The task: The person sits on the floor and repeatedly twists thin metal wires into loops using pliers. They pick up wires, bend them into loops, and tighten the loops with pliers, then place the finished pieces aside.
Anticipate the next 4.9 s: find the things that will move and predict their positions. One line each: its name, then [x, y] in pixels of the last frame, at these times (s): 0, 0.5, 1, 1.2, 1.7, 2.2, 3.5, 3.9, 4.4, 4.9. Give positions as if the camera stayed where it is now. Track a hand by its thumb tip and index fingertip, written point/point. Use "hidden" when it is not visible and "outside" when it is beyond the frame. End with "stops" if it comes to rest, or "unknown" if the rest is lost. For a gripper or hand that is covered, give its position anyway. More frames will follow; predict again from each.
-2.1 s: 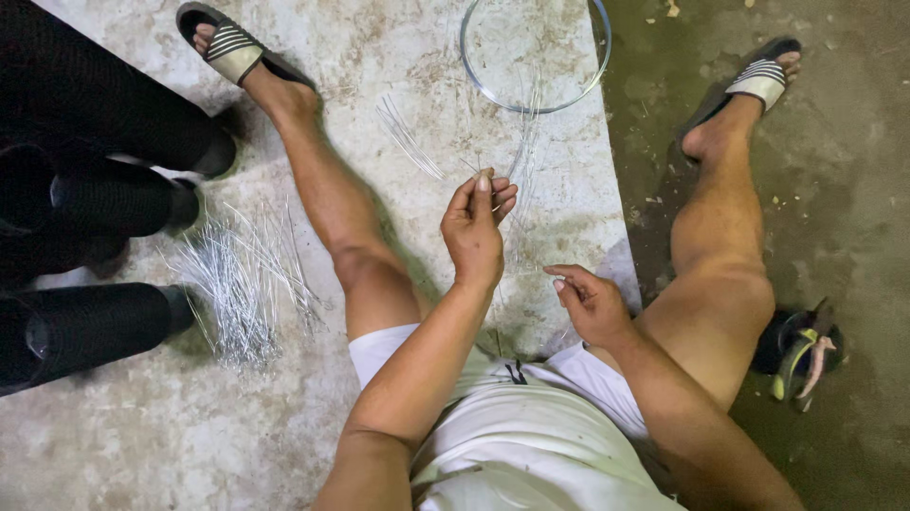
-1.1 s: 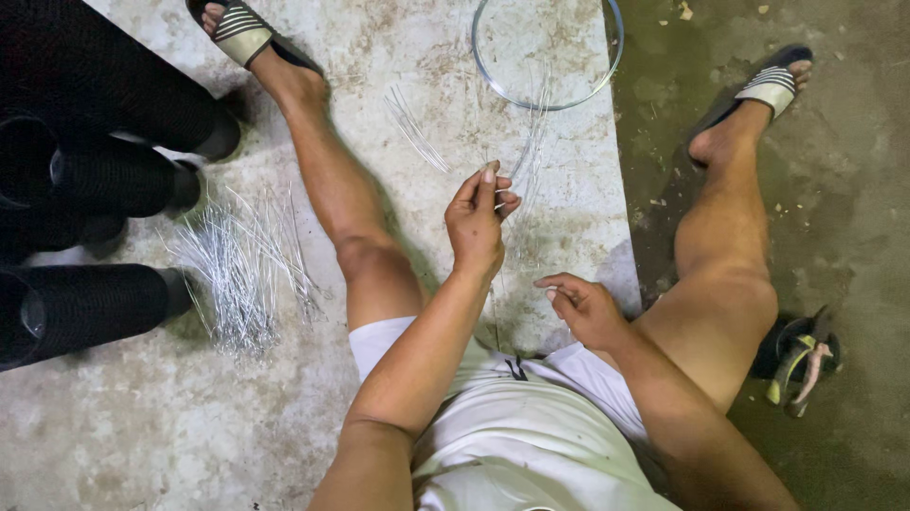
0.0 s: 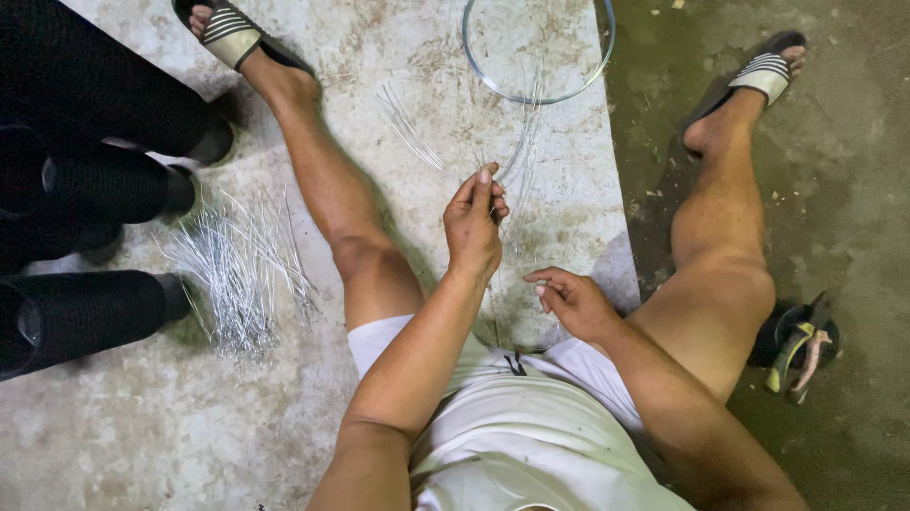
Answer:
long thin wire strands: [537, 285] [529, 235] [525, 236] [523, 244] [536, 279] [534, 271] [545, 255] [540, 257] [546, 258] [538, 248]
small bunch of short wires: [488, 177] [525, 204] [521, 217] [515, 218] [477, 202] [452, 178] [429, 133] stops
left hand: [483, 174]/[495, 166] [521, 196]/[533, 189] [516, 197]/[530, 197] [507, 187]/[521, 188] [451, 143]/[462, 142] [430, 134]/[441, 133] [459, 179]/[438, 162] [535, 261]/[529, 249] [545, 258]/[544, 263] [540, 249]/[540, 249]
right hand: [537, 292]/[523, 282] [528, 238]/[530, 224] [528, 241]/[526, 247] [530, 244]/[527, 252] [535, 264]/[534, 271] [539, 267]/[538, 275] [549, 258]/[555, 261] [548, 261]/[553, 263] [549, 268]/[549, 271] [551, 259]/[549, 263]

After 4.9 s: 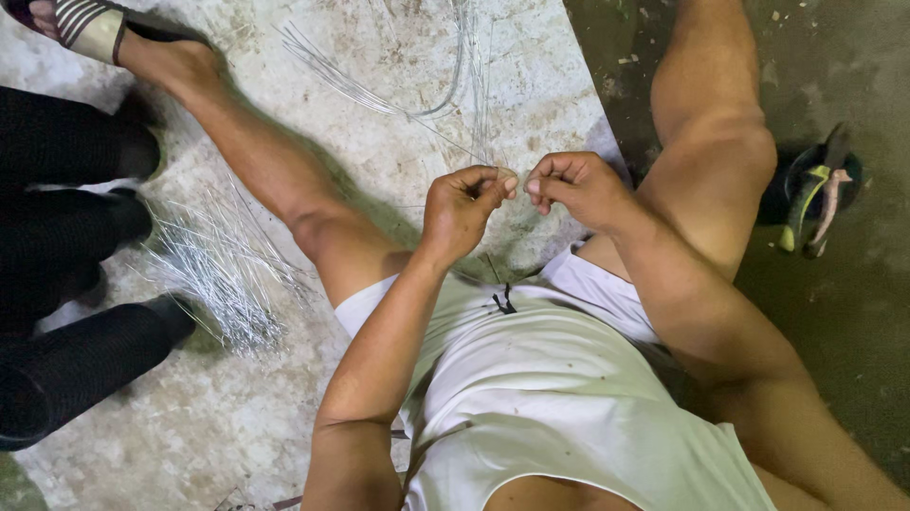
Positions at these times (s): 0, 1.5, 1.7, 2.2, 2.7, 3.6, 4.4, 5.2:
long thin wire strands: [512, 180] [542, 259] [544, 267] [550, 255] [559, 257] [555, 250] [591, 229] [542, 238]
left hand: [512, 182]/[514, 181] [534, 270]/[527, 274] [533, 282]/[532, 274] [550, 258]/[542, 284] [543, 276]/[542, 268] [546, 249]/[547, 275] [575, 243]/[581, 232] [523, 262]/[536, 243]
right hand: [531, 186]/[531, 192] [568, 256]/[558, 263] [565, 261]/[561, 269] [568, 270]/[572, 256] [569, 262]/[563, 258] [569, 258]/[565, 246] [627, 208]/[638, 238] [789, 102]/[790, 121]

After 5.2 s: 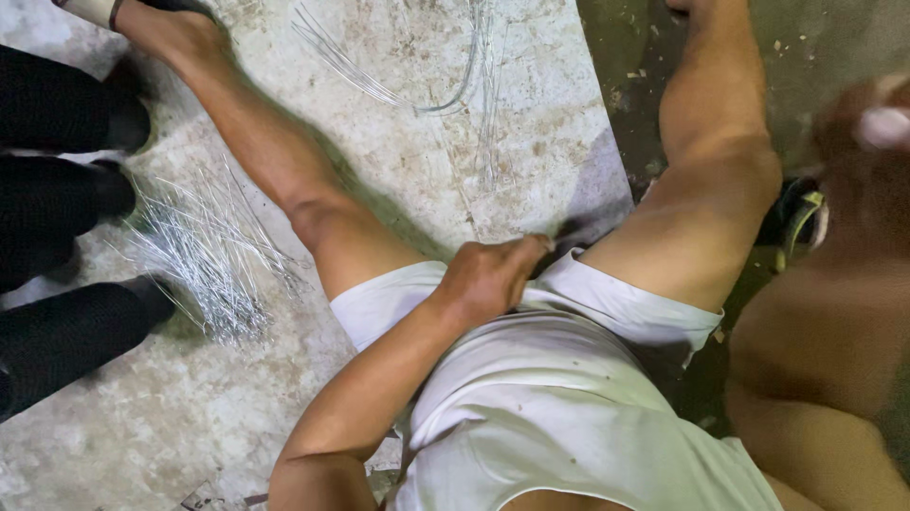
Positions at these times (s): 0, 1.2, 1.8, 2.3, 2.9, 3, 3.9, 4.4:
long thin wire strands: [549, 241] [449, 154] [451, 146] [454, 149] [475, 164] [489, 172] [487, 187] [491, 172]
single thin wire: hidden [529, 133] [527, 155] [507, 170] [500, 179] [496, 185] hidden hidden
left hand: [528, 265]/[543, 246] [454, 182]/[467, 174] [456, 183]/[470, 174] [459, 185]/[470, 177] [475, 194]/[491, 187] [479, 190]/[496, 186] [482, 191]/[500, 183] [480, 197]/[498, 202]
right hand: [814, 120]/[812, 139] [536, 172]/[539, 183] [545, 202]/[543, 207] [531, 220]/[527, 221] [513, 214]/[509, 217] [503, 215]/[499, 219] [493, 220]/[489, 224] [534, 179]/[526, 178]

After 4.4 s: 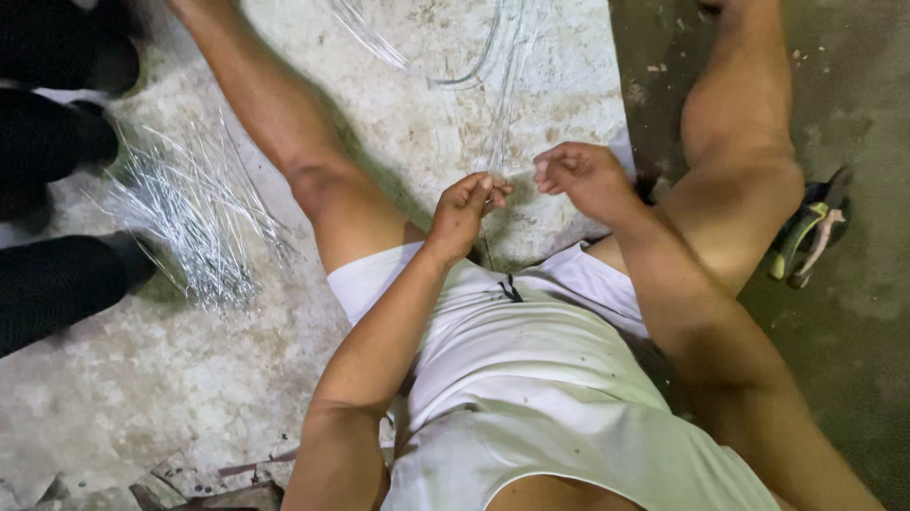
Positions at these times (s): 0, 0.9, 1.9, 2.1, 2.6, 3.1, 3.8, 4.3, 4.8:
long thin wire strands: [500, 156] [573, 144] [570, 178] [571, 178] [576, 184] [571, 181] [563, 177] [567, 190] [559, 200]
left hand: [488, 181]/[505, 188] [498, 210]/[505, 204] [568, 186]/[569, 177] [572, 187]/[569, 177] [561, 202]/[560, 207] [553, 195]/[558, 181] [541, 184]/[543, 175] [551, 195]/[554, 181] [548, 209]/[548, 207]
right hand: [545, 167]/[536, 165] [629, 95]/[618, 103] [591, 163]/[577, 168] [586, 166]/[574, 170] [581, 181]/[583, 194] [615, 181]/[594, 172] [580, 187]/[584, 182] [577, 220]/[590, 215] [571, 196]/[566, 198]

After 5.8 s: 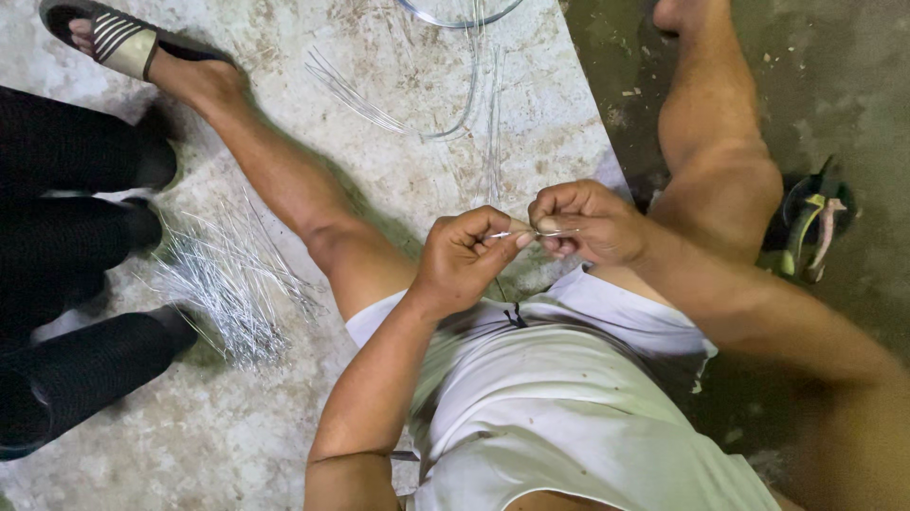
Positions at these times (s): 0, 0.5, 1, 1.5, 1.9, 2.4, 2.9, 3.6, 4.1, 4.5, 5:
long thin wire strands: [535, 231] [529, 220] [528, 229] [537, 225] [529, 227] [539, 251] [541, 242] [545, 247] [550, 265] [548, 266] [548, 281]
left hand: [524, 239]/[524, 239] [514, 224]/[510, 224] [518, 240]/[521, 233] [516, 234]/[517, 233] [518, 236]/[514, 238] [528, 263]/[519, 260] [527, 246]/[522, 255] [535, 258]/[529, 256] [530, 279]/[526, 279] [527, 279]/[525, 280] [534, 294]/[526, 293]
right hand: [547, 223]/[543, 233] [540, 230]/[543, 226] [545, 232]/[551, 220] [571, 233]/[554, 205] [536, 231]/[540, 219] [549, 262]/[548, 257] [561, 263]/[559, 233] [557, 253]/[557, 251] [557, 257]/[559, 270] [557, 265]/[561, 269] [561, 285]/[562, 281]

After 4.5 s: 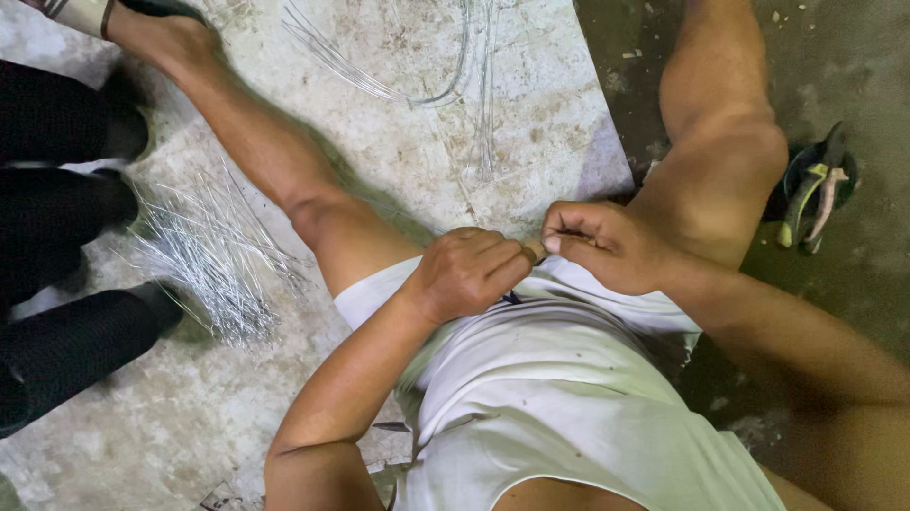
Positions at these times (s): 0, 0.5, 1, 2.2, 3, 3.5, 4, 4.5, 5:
pliers with green and pink handles: [816, 187] [816, 187] [816, 187] [816, 187] [823, 175] [842, 131] [537, 221] [528, 228] [536, 232]
long thin wire strands: [542, 250] [541, 266] [519, 250] [522, 194] [509, 138] [505, 123] [540, 133] [538, 132] [547, 137]
left hand: [520, 264]/[518, 265] [527, 279]/[519, 279] [480, 263]/[506, 247] [534, 212]/[534, 174] [487, 183]/[483, 177] [473, 189]/[470, 179] [471, 202]/[469, 190] [478, 204]/[479, 201] [493, 205]/[495, 213]
right hand: [551, 248]/[556, 253] [555, 269]/[557, 265] [547, 257]/[552, 249] [528, 199]/[523, 199] [780, 217]/[854, 185] [811, 173]/[822, 163] [557, 256]/[543, 240] [550, 265]/[537, 245] [555, 263]/[546, 241]

